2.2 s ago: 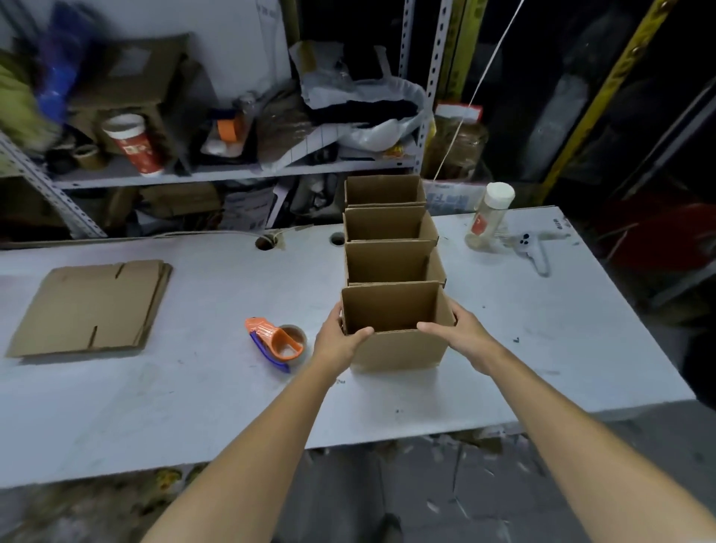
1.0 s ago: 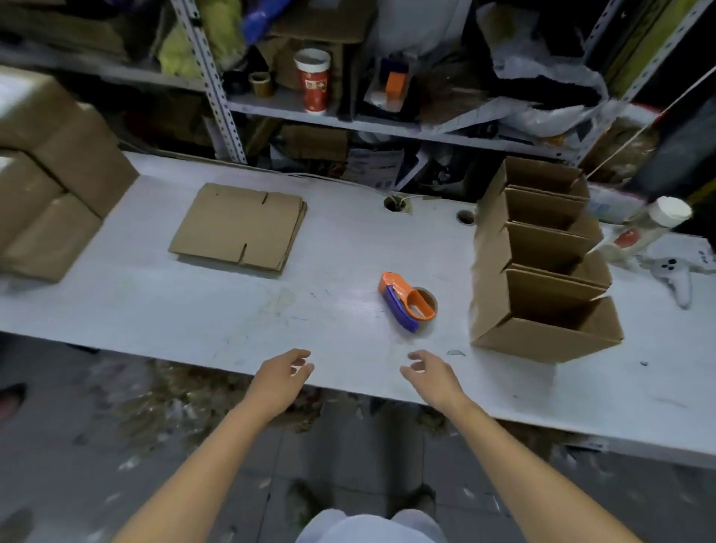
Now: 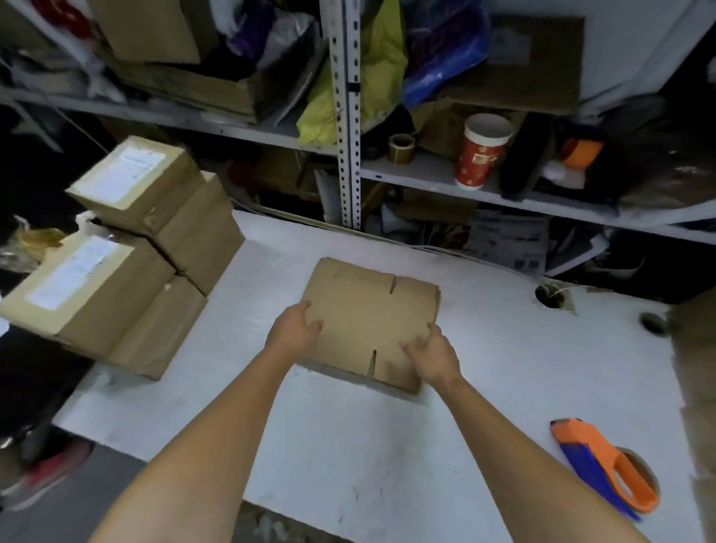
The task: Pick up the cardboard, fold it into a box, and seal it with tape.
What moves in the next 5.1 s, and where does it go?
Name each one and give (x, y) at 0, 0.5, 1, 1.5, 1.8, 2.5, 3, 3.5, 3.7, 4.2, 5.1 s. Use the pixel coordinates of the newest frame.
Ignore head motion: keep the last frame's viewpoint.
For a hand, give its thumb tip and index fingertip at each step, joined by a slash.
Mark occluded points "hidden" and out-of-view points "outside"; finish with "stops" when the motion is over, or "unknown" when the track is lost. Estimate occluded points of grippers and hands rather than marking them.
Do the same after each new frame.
foldable brown cardboard box: (367, 321) (364, 322) (386, 325) (470, 401) (492, 429) (495, 435) (491, 442) (495, 442) (495, 444) (517, 451) (531, 458)
left hand: (321, 317)/(306, 299) (324, 313)/(302, 302) (354, 309)/(333, 285) (444, 378)/(423, 334) (460, 386)/(449, 380) (455, 426)/(433, 373) (479, 366)/(424, 336) (451, 399)/(444, 368) (449, 404)/(455, 382) (468, 409)/(455, 382) (484, 417)/(483, 401)
right hand: (401, 339)/(431, 323) (377, 325)/(424, 325) (396, 364)/(436, 311) (508, 415)/(562, 356) (529, 450)/(554, 399) (563, 436)/(590, 408) (551, 451)/(577, 421) (561, 460)/(570, 425) (580, 442)/(583, 415) (609, 464)/(610, 435) (627, 474)/(645, 458)

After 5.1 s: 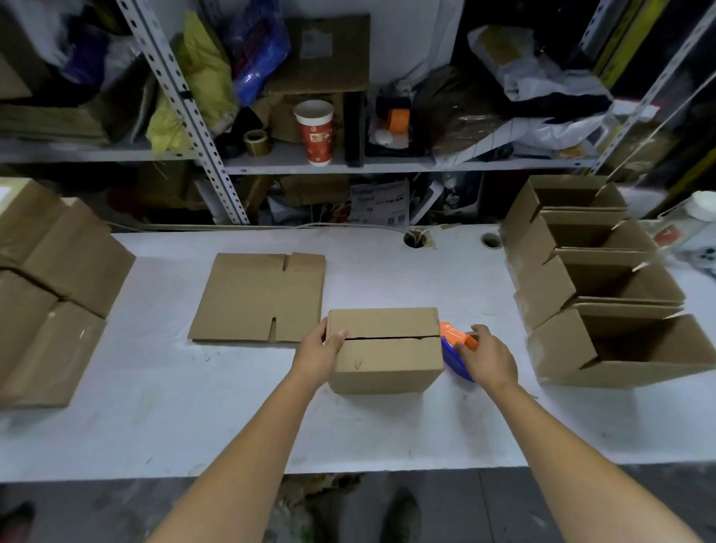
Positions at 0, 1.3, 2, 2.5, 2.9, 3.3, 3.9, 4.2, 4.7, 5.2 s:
orange and blue tape dispenser: (456, 348) (408, 303) (398, 326) (386, 327) (388, 327) (386, 329) (402, 333) (402, 333) (405, 334) (408, 336)
left hand: (341, 329)/(344, 320) (343, 330)/(343, 320) (341, 332)/(345, 319) (344, 329)/(348, 321) (335, 299)/(339, 308) (341, 311)/(346, 317) (288, 326)/(291, 327) (288, 312)/(288, 312) (289, 313)/(271, 284) (287, 317)/(293, 315)
right hand: (461, 343)/(475, 330) (409, 304)/(416, 281) (408, 333)/(386, 303) (373, 330)/(367, 302) (376, 332)/(368, 303) (374, 335)/(365, 307) (379, 339)/(375, 310) (383, 337)/(377, 311) (388, 338)/(381, 310) (391, 338)/(385, 309)

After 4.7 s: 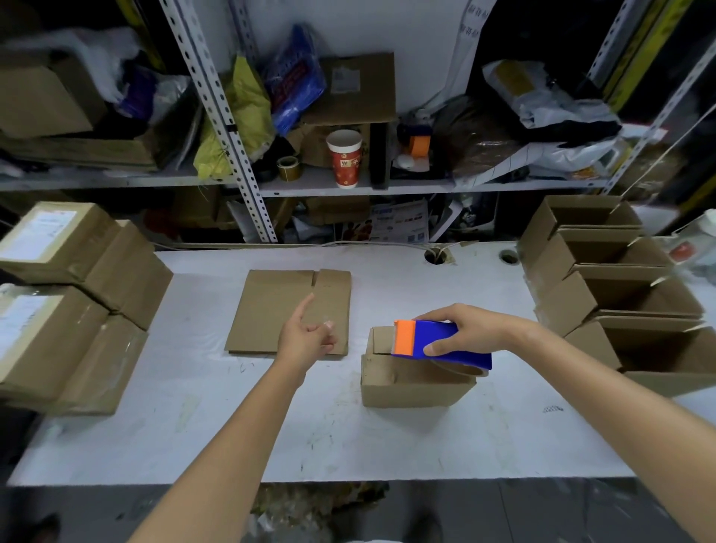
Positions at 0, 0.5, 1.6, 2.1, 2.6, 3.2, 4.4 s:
foldable brown cardboard box: (415, 373) (415, 373) (430, 377) (437, 375) stops
orange and blue tape dispenser: (440, 344) (443, 345) (456, 347) (454, 347) (456, 347) (462, 349) (456, 354)
left hand: (330, 324)/(313, 298) (327, 328)/(333, 327) (393, 360)/(356, 316) (395, 347)/(350, 315) (401, 349)/(365, 313) (388, 355)/(378, 326) (400, 344)/(401, 351)
right hand: (425, 347)/(415, 321) (427, 348)/(418, 321) (440, 349)/(430, 322) (437, 350)/(428, 321) (441, 351)/(433, 324) (443, 352)/(433, 325) (434, 357)/(424, 329)

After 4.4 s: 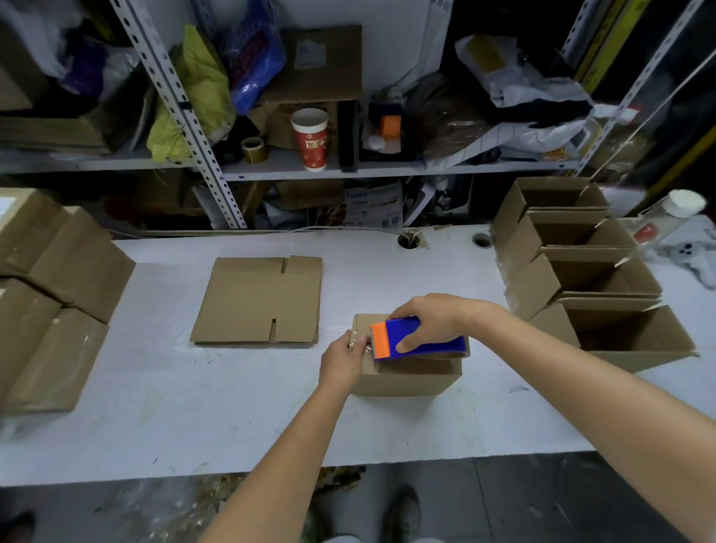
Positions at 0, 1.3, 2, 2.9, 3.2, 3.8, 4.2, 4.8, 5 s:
foldable brown cardboard box: (405, 362) (398, 350) (400, 354) (369, 351) stops
orange and blue tape dispenser: (418, 339) (501, 356) (497, 358) (411, 317) (397, 309) (453, 298) (448, 288) (439, 289) (440, 290)
left hand: (364, 331)/(367, 338) (366, 331)/(367, 328) (416, 341)/(413, 298) (364, 297)/(338, 279) (351, 293)/(355, 293) (325, 285)/(320, 262) (321, 277)/(324, 273) (329, 288)/(335, 290) (335, 282)/(337, 289)
right hand: (395, 344)/(388, 315) (474, 359)/(476, 332) (474, 353)/(487, 326) (400, 323)/(396, 286) (386, 318)/(379, 278) (436, 305)/(432, 270) (431, 295)/(429, 264) (421, 296)/(420, 271) (419, 296)/(420, 271)

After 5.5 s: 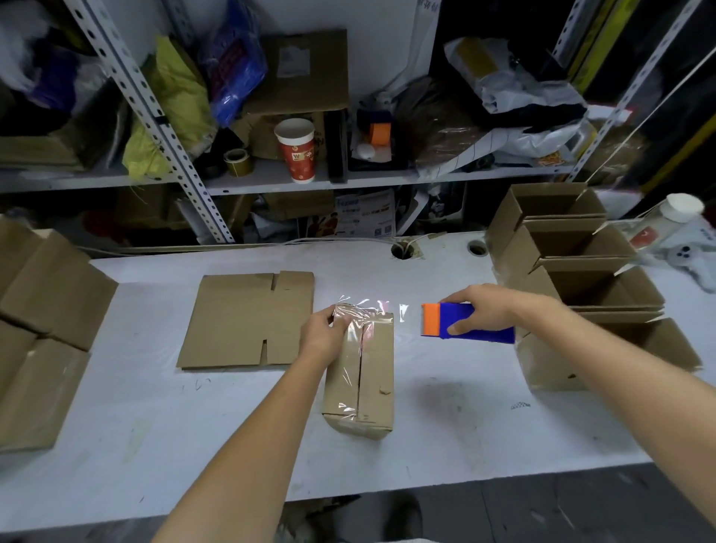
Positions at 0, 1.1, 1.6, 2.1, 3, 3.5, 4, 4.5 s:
foldable brown cardboard box: (360, 372) (349, 351) (339, 305) (334, 301) (338, 303) (336, 303) (331, 334) (333, 312)
orange and blue tape dispenser: (467, 321) (428, 404) stops
left hand: (345, 315)/(349, 311) (331, 310)/(331, 309) (311, 269)/(312, 272) (325, 289)/(317, 278) (307, 288)/(314, 279) (317, 283)/(316, 277) (337, 304)/(322, 273) (297, 299)/(283, 292)
right hand: (450, 329)/(445, 300) (405, 326)/(411, 307) (337, 289)/(351, 253) (351, 287)/(350, 264) (357, 293)/(348, 282) (343, 312)/(354, 273) (341, 325)/(345, 276) (371, 312)/(377, 288)

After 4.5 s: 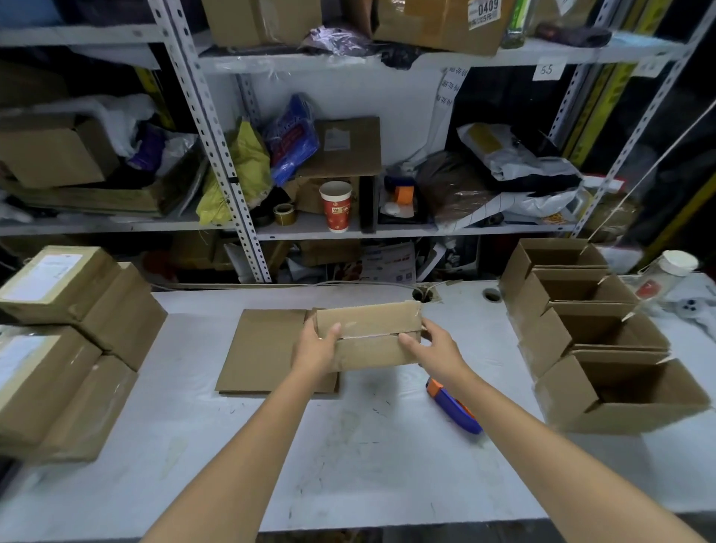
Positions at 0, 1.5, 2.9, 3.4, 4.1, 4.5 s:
foldable brown cardboard box: (368, 336) (391, 392) stops
orange and blue tape dispenser: (453, 405) (453, 405) (427, 335) (466, 333) (465, 332) (461, 329)
left hand: (339, 322)/(325, 317) (386, 375)/(355, 352) (404, 306)/(401, 318) (336, 319)/(338, 318) (342, 327)/(346, 324) (342, 327)/(346, 328)
right hand: (402, 335)/(406, 316) (420, 360)/(418, 369) (419, 345)/(413, 305) (452, 344)/(448, 311) stops

